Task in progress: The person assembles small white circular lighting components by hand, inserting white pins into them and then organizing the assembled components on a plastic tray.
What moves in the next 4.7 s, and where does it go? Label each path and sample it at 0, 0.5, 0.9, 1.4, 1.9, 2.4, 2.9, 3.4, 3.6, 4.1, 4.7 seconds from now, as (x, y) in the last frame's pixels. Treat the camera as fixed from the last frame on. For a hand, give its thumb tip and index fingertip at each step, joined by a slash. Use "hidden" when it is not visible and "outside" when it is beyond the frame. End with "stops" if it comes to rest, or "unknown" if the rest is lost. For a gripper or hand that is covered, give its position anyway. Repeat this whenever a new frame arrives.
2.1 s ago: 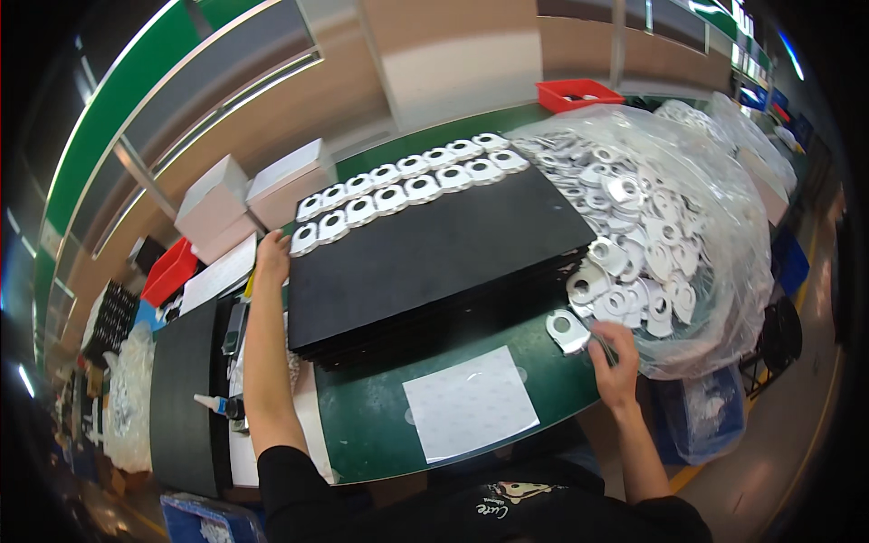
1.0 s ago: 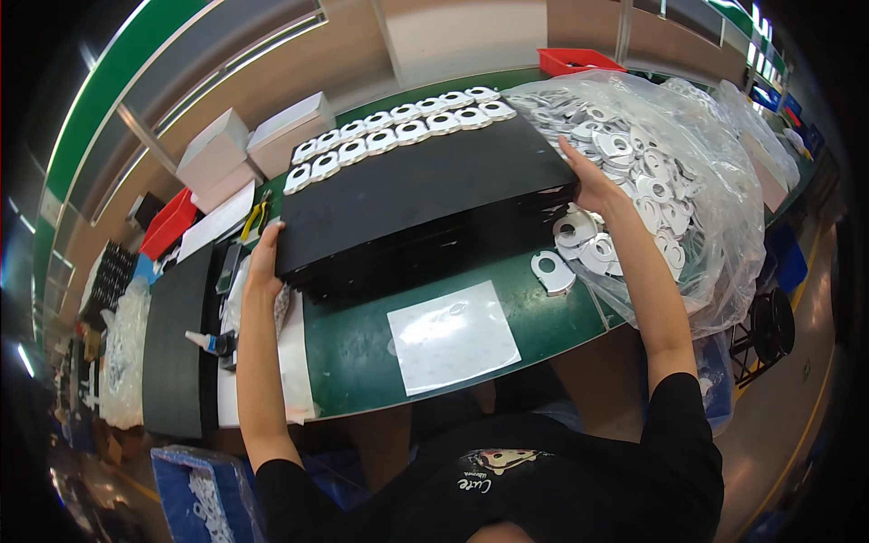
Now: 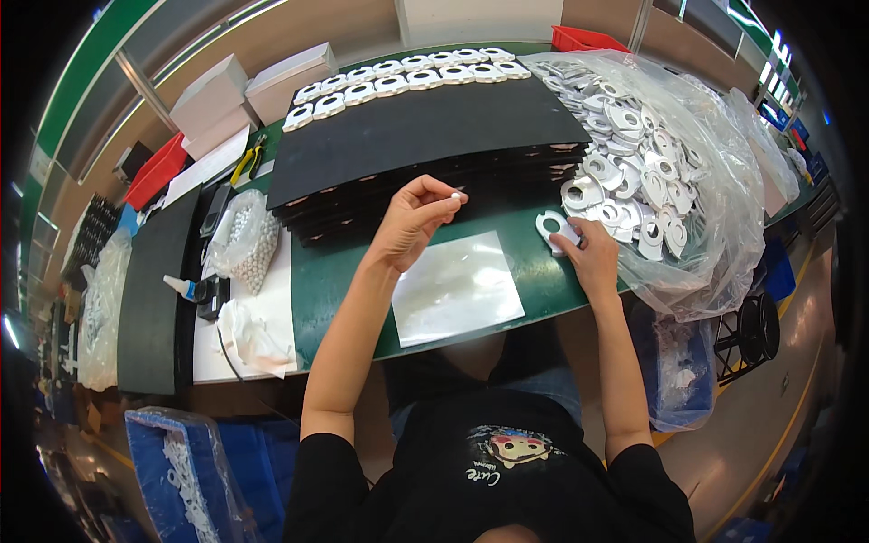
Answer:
white plastic ring component: (557, 231) (561, 211) (560, 202) (463, 242) (489, 189) (455, 161) (411, 134) (284, 137) (285, 135) stops
white plastic ring component: hidden hidden hidden hidden hidden hidden hidden hidden hidden (557, 140) (578, 162)
small white pin: (456, 197) (429, 154) (422, 164) (412, 166) (420, 161) (424, 152) (368, 125) hidden hidden hidden hidden
left hand: (455, 203)/(449, 194) (424, 155)/(428, 153) (418, 165)/(419, 160) (407, 169)/(412, 160) (415, 163)/(420, 155) (421, 156)/(423, 148) (381, 141)/(398, 139) (348, 144)/(372, 146) (349, 146)/(371, 150) (399, 147)/(426, 148) (427, 144)/(434, 171)
right hand: (556, 238)/(573, 222) (560, 192)/(560, 188) (541, 188)/(539, 184) (459, 219)/(460, 212) (474, 170)/(474, 168) (449, 135)/(449, 133) (388, 108)/(389, 98) (256, 113)/(264, 115) (260, 110)/(272, 114) (538, 119)/(538, 111) (589, 166)/(586, 150)

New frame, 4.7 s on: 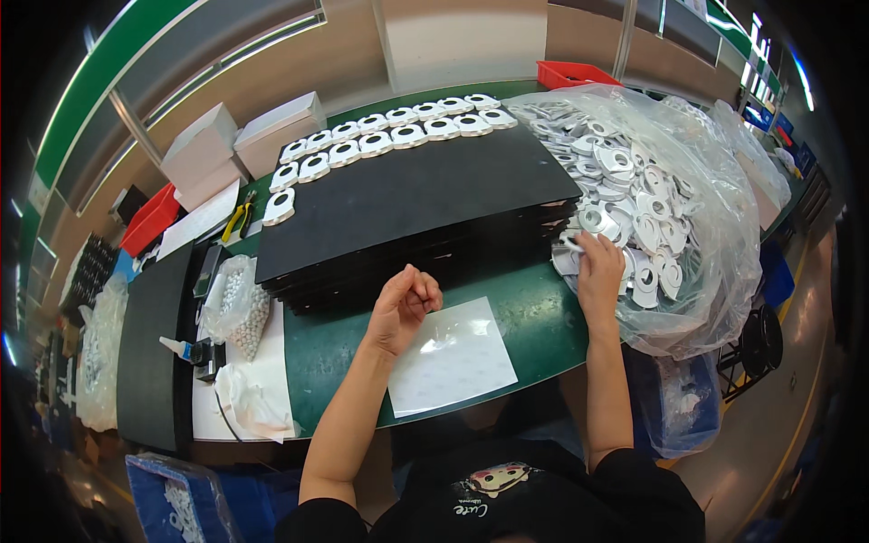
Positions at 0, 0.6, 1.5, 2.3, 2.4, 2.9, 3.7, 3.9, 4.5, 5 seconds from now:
white plastic ring component: (570, 252) (509, 267) (496, 271) (513, 262) (513, 262) (502, 263) (430, 312) (431, 310) (438, 231) (432, 228)
handful of white pins: hidden hidden hidden (199, 288) (234, 300) (400, 294) (392, 294) (391, 293) (402, 288) (398, 272)
left hand: (408, 264)/(417, 294) (379, 288)/(391, 291) (216, 303)/(216, 276) (191, 258)/(196, 262) (227, 269)/(233, 275) (410, 266)/(419, 258) (397, 264)/(403, 259) (398, 264)/(403, 256) (404, 260)/(418, 253) (416, 264)/(416, 250)
right hand: (583, 257)/(579, 238) (516, 265)/(528, 275) (502, 275)/(508, 275) (521, 267)/(524, 264) (520, 266)/(524, 264) (515, 269)/(513, 260) (446, 318)/(446, 310) (446, 314)/(445, 307) (447, 244)/(443, 241) (441, 241)/(439, 239)

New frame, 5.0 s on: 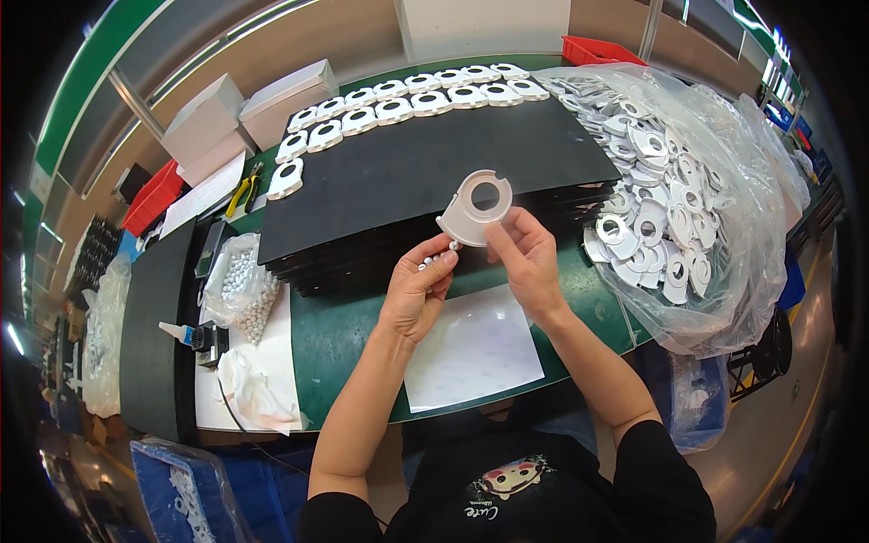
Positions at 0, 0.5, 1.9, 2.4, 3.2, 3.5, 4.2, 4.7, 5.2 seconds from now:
white plastic ring component: (475, 208) (472, 216) (326, 157) (316, 162) stops
white plastic ring component: hidden (608, 234) (608, 234) (608, 234) (624, 243) (592, 243) (471, 311) (495, 220) (473, 220)
handful of white pins: (429, 263) (423, 267) (353, 303) (380, 302) (455, 307) (443, 305) (429, 293) (442, 297) (430, 301)
left hand: (453, 254)/(453, 235) (451, 259)/(447, 249) (347, 253)/(369, 269) (385, 260)/(404, 256) (475, 268)/(482, 264) (460, 264)/(470, 261) (439, 254)/(448, 246) (459, 261)/(467, 249) (445, 261)/(456, 259)
right hand: (489, 226)/(485, 223) (485, 235)/(483, 233) (252, 163)/(262, 139) (288, 148)/(300, 141) (632, 261)/(643, 249) (619, 252)/(617, 248) (492, 316)/(492, 308) (514, 240)/(508, 239) (492, 239)/(496, 245)

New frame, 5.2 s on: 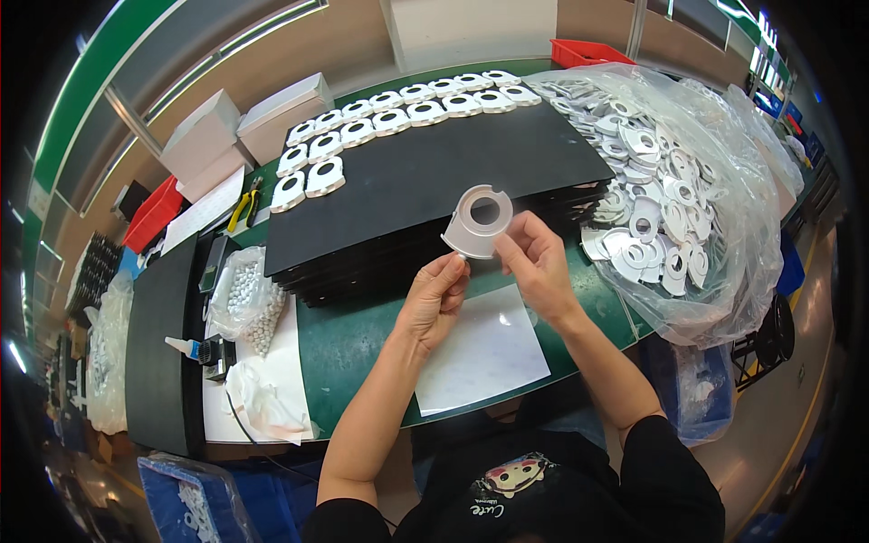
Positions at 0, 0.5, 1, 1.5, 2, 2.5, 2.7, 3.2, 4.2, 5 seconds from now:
white plastic ring component: (477, 223) (366, 158) stops
white plastic ring component: hidden hidden (627, 253) (638, 252) (629, 248) (485, 293) (476, 306) (504, 225) (425, 145) (392, 142)
handful of white pins: (443, 299) (429, 289) (446, 297) (471, 295) (469, 292) (442, 288) (439, 286) (444, 296) (440, 288) (435, 291)
left hand: (455, 260)/(465, 259) (427, 267)/(447, 253) (442, 251)/(458, 259) (484, 260)/(486, 246) (476, 253)/(489, 253) (449, 256)/(453, 248) (447, 254)/(450, 246) (458, 256)/(467, 247) (442, 255)/(462, 246) (430, 251)/(445, 259)
right hand: (499, 237)/(502, 243) (357, 144)/(362, 140) (431, 193)/(423, 175) (639, 251)/(658, 255) (640, 264)/(649, 263) (506, 301)/(506, 294) (499, 309)/(500, 300) (521, 242)/(517, 239) (436, 127)/(440, 116) (349, 185)/(347, 165)

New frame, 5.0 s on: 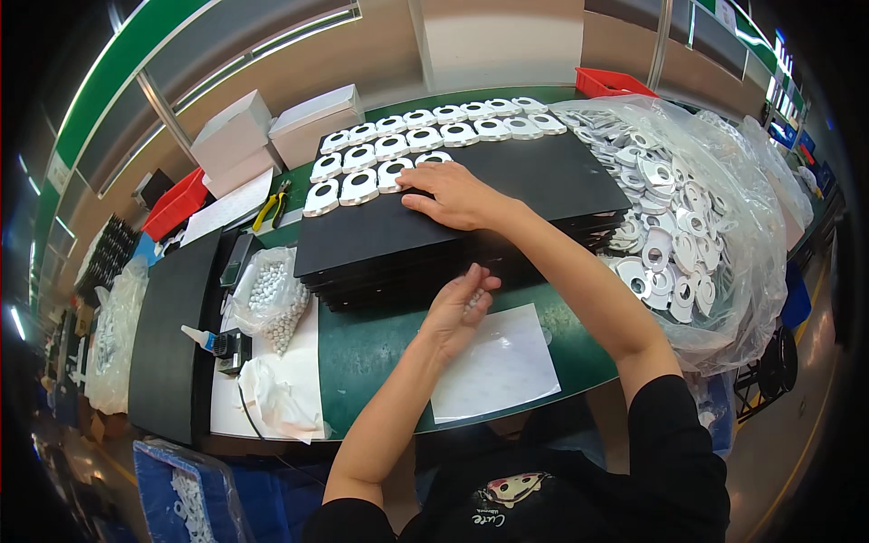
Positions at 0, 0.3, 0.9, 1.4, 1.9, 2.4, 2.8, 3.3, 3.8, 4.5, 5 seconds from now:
white plastic ring component: hidden (644, 280) (648, 275) (623, 281) (523, 306) (523, 300) (531, 245) (517, 248) (489, 161) stops
handful of white pins: (474, 300) (482, 301) (505, 308) (495, 307) (482, 305) (481, 302) (490, 309) (490, 312) (482, 298) (503, 302) (498, 307)
left hand: (473, 265)/(484, 272) (487, 268)/(501, 269) (517, 273)/(526, 266) (506, 273)/(514, 270) (491, 270)/(497, 261) (492, 270)/(498, 261) (506, 276)/(513, 268) (508, 280)/(512, 280) (484, 275)/(501, 263) (504, 265)/(518, 266) (513, 274)/(517, 262)
right hand: (406, 201)/(402, 182) (447, 187)/(442, 161) (647, 286)/(654, 268) (623, 286)/(621, 279) (536, 313)/(533, 313) (535, 309)/(535, 310) (547, 253)/(539, 252) (537, 255)/(530, 257) (499, 148)/(504, 141) (652, 235)/(658, 220) (637, 271)/(634, 263)

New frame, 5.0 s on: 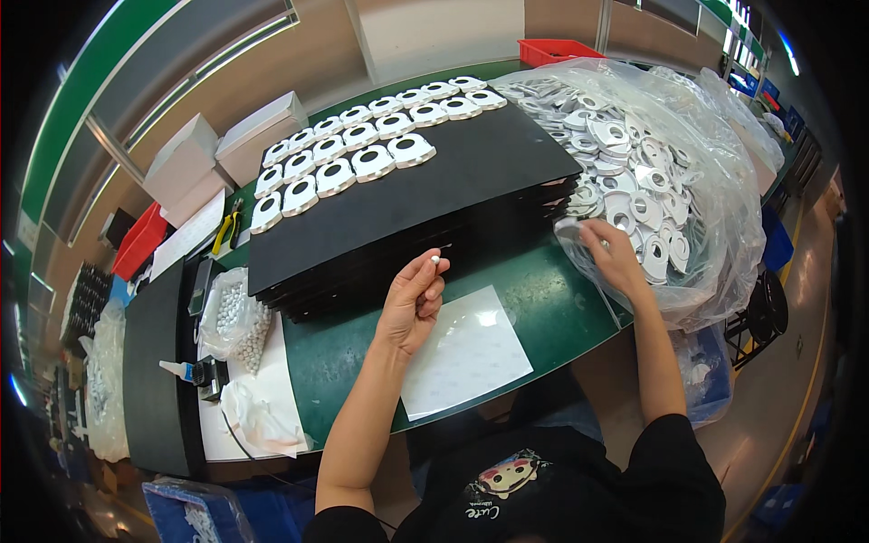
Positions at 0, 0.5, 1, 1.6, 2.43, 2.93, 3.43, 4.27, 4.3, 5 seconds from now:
white plastic ring component: (573, 235) (491, 291) (450, 312) (471, 230) (451, 133) stops
white plastic ring component: hidden hidden hidden hidden hidden hidden (593, 199) (562, 262) (557, 262) (443, 306)
left hand: (430, 262)/(435, 249) (414, 262)/(428, 253) (407, 262)/(416, 250) (431, 267)/(439, 256) (418, 261)/(432, 251) (423, 257)/(435, 254) (438, 256)/(448, 252) (434, 263)/(442, 251) (433, 263)/(441, 250) (410, 262)/(415, 253)
right hand: (583, 237)/(579, 228) (498, 300)/(497, 289) (460, 315)/(462, 308) (480, 241)/(476, 236) (467, 146)/(479, 114) (475, 111)/(478, 107) (595, 203)/(594, 191) (580, 266)/(577, 254) (570, 272)/(569, 259) (463, 310)/(463, 303)

